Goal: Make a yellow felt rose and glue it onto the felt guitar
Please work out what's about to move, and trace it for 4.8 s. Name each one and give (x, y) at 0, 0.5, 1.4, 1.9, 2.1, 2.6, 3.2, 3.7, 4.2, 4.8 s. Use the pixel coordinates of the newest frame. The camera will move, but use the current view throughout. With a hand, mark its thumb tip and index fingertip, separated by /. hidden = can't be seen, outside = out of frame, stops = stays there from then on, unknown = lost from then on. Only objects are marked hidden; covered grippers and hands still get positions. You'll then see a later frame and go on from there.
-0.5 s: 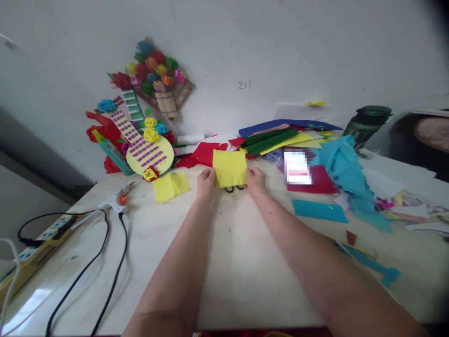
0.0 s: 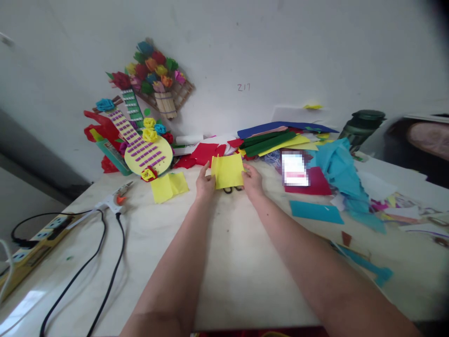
left hand: (216, 179)/(208, 164) (216, 173)/(217, 174) (217, 171)/(209, 179) (220, 176)/(209, 181) (220, 175)/(212, 181) stops

